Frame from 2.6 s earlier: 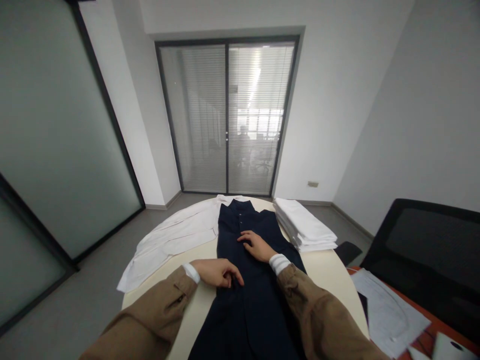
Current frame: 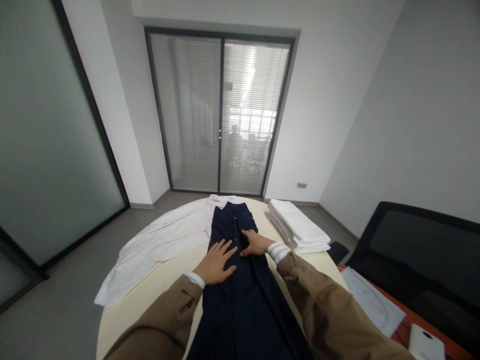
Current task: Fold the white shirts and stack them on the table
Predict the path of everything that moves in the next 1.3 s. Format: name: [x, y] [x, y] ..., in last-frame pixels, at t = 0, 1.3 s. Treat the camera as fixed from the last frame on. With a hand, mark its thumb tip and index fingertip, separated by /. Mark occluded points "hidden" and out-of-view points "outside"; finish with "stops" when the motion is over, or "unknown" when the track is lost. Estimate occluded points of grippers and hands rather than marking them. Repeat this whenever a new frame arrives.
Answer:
left hand: [234, 269]/[238, 248] [219, 231]/[221, 226]
right hand: [242, 257]/[241, 232] [253, 231]/[252, 223]

